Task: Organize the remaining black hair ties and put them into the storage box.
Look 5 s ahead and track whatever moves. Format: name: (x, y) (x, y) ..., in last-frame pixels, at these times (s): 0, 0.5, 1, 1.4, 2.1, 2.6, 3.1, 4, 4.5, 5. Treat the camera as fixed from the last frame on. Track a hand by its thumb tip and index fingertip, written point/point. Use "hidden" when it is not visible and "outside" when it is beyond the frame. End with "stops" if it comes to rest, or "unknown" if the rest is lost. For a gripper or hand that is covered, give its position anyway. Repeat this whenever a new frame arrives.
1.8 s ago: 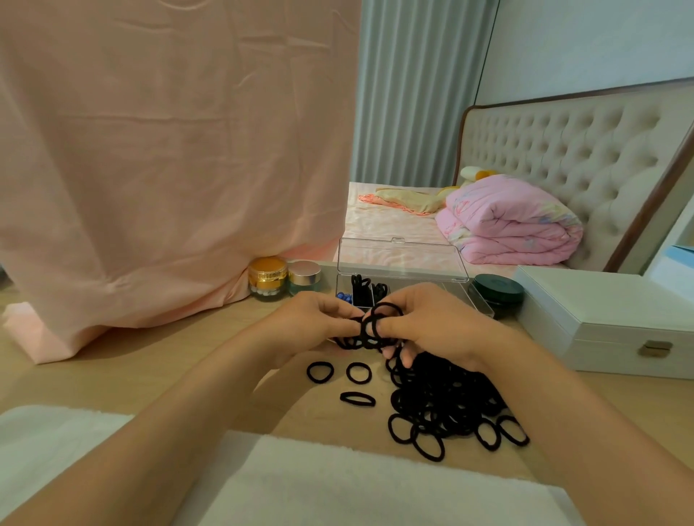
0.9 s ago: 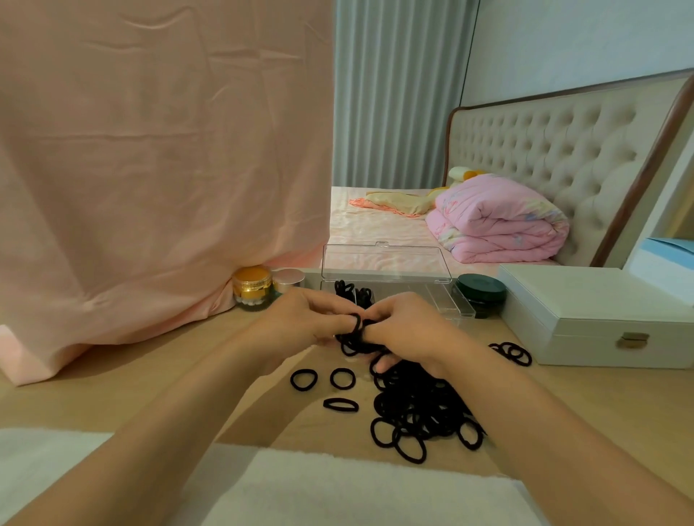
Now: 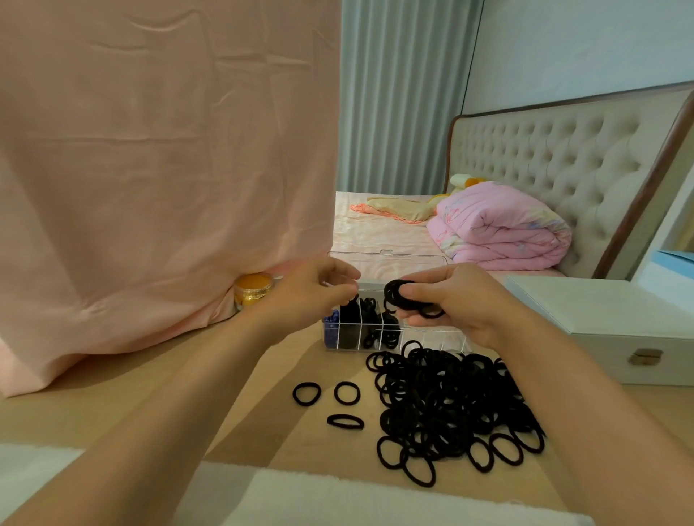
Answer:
bunch of black hair ties: (408, 298) (389, 305) (384, 307) (389, 309) (389, 311) stops
left hand: (355, 285)/(361, 274) (368, 296)/(377, 282) (374, 297)/(383, 287) (384, 300)/(391, 286) (374, 296)/(381, 289) (364, 285)/(378, 290) (384, 335)/(374, 284) (370, 328)/(364, 278) (369, 335)/(360, 280) (353, 328)/(349, 327)
right hand: (401, 294)/(396, 290) (388, 301)/(392, 301) (398, 304)/(386, 290) (398, 307)/(386, 292) (390, 316)/(385, 316) (396, 323)/(369, 290) (388, 316)/(376, 278) (370, 320)/(379, 329) (376, 325)/(376, 296) (399, 309)/(380, 317)

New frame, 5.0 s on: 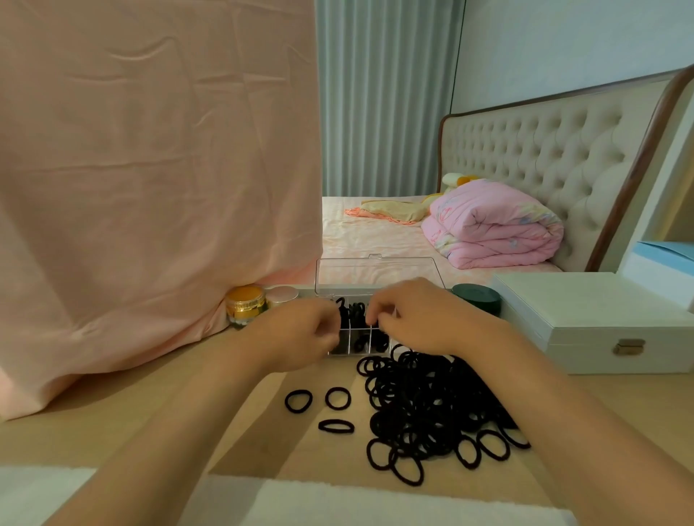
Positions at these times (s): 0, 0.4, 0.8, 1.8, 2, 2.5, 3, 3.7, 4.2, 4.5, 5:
bunch of black hair ties: hidden (385, 416) (391, 367) (395, 334) (393, 338) (402, 347) (388, 359) (381, 353) (385, 371) (391, 386) (385, 393)
single black hair tie: (298, 401) (298, 401) (298, 401) (298, 401) (298, 401) (298, 401) (298, 401) (298, 401) (336, 391) (358, 416) (339, 381)
single black hair tie: (336, 426) (338, 427) (341, 406) hidden hidden hidden hidden hidden hidden hidden hidden
left hand: (341, 334)/(336, 333) (351, 420)/(357, 393) (339, 390)/(351, 389) (393, 340)/(393, 343) (385, 323)/(401, 338) (370, 360)/(374, 363) (386, 360)/(386, 368) (377, 346)/(374, 362) (339, 375)/(341, 381) (366, 414)/(359, 409) (341, 367)/(341, 373)
right hand: (383, 313)/(366, 322) (385, 459)/(362, 403) (380, 383)/(374, 379) (386, 323)/(390, 335) (385, 323)/(391, 333) (392, 343)/(395, 356) (385, 358)/(387, 355) (383, 354)/(379, 353) (392, 374)/(387, 383) (392, 384)/(389, 396) (390, 396)/(368, 372)

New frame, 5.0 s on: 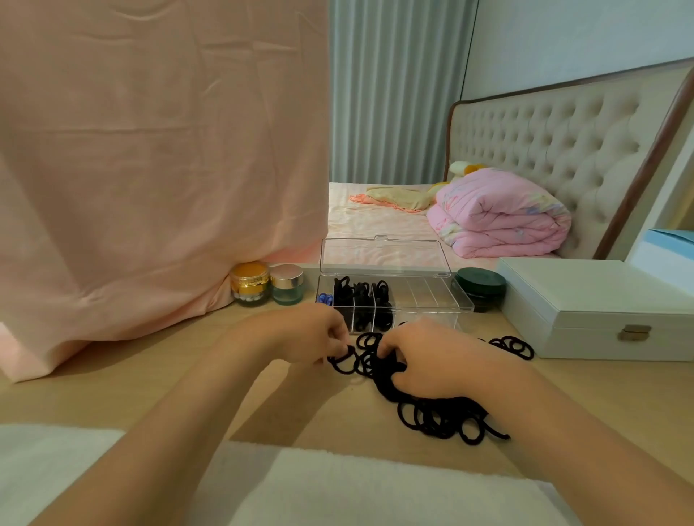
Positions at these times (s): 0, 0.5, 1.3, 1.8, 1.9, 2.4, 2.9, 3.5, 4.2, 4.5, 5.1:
bunch of black hair ties: (387, 370) (397, 314) (410, 301) (411, 295) (411, 298) (418, 267) (398, 284) (395, 297) (403, 304) stops
left hand: (345, 343)/(344, 349) (372, 319)/(372, 323) (400, 295)/(414, 301) (414, 280)/(426, 293) (407, 284)/(421, 300) (412, 271)/(406, 267) (384, 277)/(387, 270) (379, 285)/(392, 273) (397, 295)/(406, 291) (403, 302)/(407, 291) (438, 360)/(444, 341)
right hand: (393, 372)/(371, 349) (394, 315)/(384, 319) (412, 304)/(405, 298) (414, 297)/(401, 274) (415, 300)/(397, 282) (416, 271)/(414, 274) (402, 283)/(408, 289) (410, 287)/(405, 286) (415, 293)/(396, 300) (418, 301)/(395, 301) (462, 348)/(443, 343)

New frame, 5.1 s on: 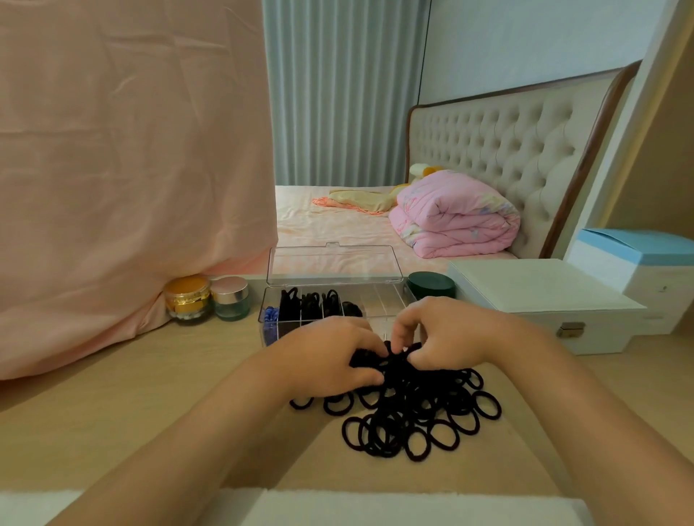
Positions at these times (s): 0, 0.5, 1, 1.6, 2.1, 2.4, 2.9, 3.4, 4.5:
bunch of black hair ties: (407, 356) (398, 346) (403, 362) (397, 340) (369, 328) (361, 331) (354, 324) (375, 275) (349, 305)
left hand: (384, 373)/(392, 352) (357, 369)/(367, 365) (380, 363)/(382, 354) (365, 344)/(361, 339) (357, 316)/(373, 317) (361, 337)/(366, 320) (353, 321)/(355, 303) (336, 283)/(343, 281) (350, 305)/(351, 291)
right hand: (408, 358)/(389, 354) (392, 344)/(394, 354) (414, 396)/(420, 373) (399, 342)/(396, 353) (364, 324)/(364, 326) (354, 329)/(357, 320) (356, 320)/(349, 322) (372, 273)/(379, 269) (365, 281)/(350, 282)

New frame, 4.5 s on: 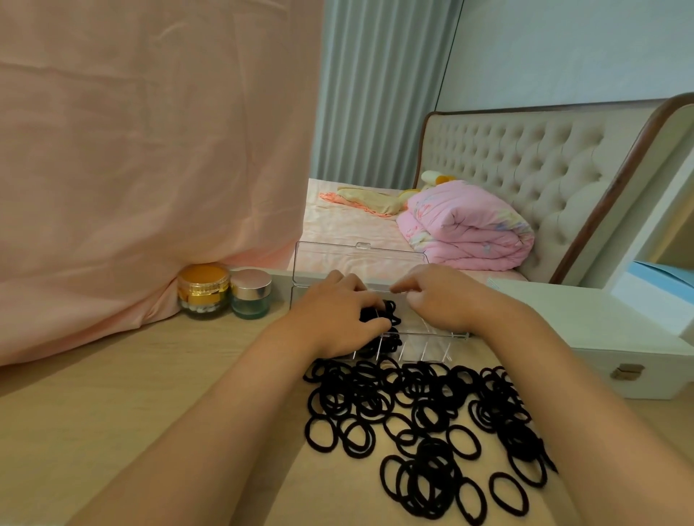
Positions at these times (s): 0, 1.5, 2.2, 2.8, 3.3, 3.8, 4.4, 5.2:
bunch of black hair ties: hidden hidden (462, 399) (471, 415) (468, 402) (461, 362) (446, 355) (406, 278)
left hand: (391, 318)/(389, 301) (482, 446)/(477, 374) (424, 383)/(451, 364) (431, 365)/(427, 375) (409, 422)/(431, 416) (437, 359)/(431, 362) (446, 356)/(445, 346) (400, 278)/(404, 263)
right hand: (408, 293)/(386, 292) (472, 402)/(464, 360) (456, 387)/(451, 379) (460, 415)/(443, 396) (463, 394)/(445, 393) (460, 369)/(441, 362) (432, 349)/(432, 343) (405, 273)/(398, 270)

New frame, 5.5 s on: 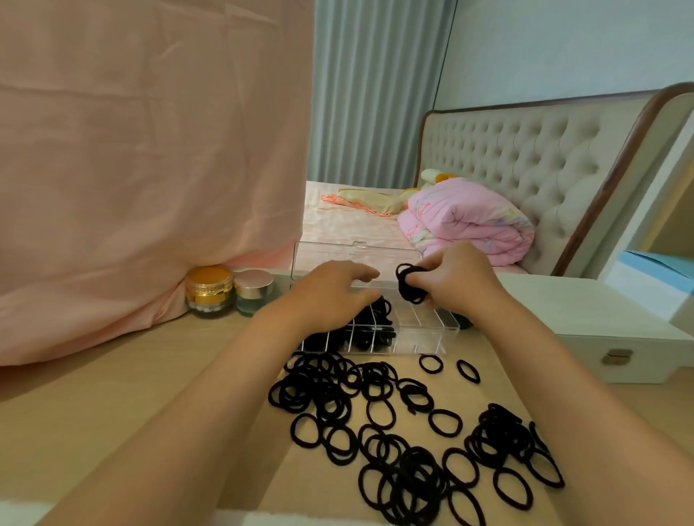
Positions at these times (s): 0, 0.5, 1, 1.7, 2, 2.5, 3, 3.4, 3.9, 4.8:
bunch of black hair ties: (411, 283) (402, 323) (402, 322) (406, 330) (407, 329) stops
bunch of black hair ties: hidden hidden hidden hidden hidden hidden hidden (372, 413) (373, 412) (352, 386)
small bunch of black hair ties: hidden hidden hidden hidden hidden hidden (510, 442) (468, 419) (489, 404) (490, 457)
single black hair tie: (513, 488) (513, 488) (513, 488) (513, 488) (513, 488) (513, 488) (513, 488) (513, 488) (513, 488) (494, 476)
left hand: (381, 288)/(380, 268) (390, 326)/(393, 293) (389, 328)/(392, 281) (399, 335)/(405, 294) (399, 336)/(406, 292) (482, 414)/(463, 387) (470, 495)/(490, 388) (400, 431)/(404, 416) (377, 406)/(397, 406) (362, 382)/(400, 384)
right hand: (408, 279)/(410, 280) (402, 312)/(409, 312) (415, 289)/(393, 281) (420, 319)/(394, 315) (421, 318)/(391, 313) (492, 388)/(443, 383) (511, 440)/(477, 396) (459, 413)/(441, 393) (485, 397)/(470, 404) (493, 459)/(483, 452)

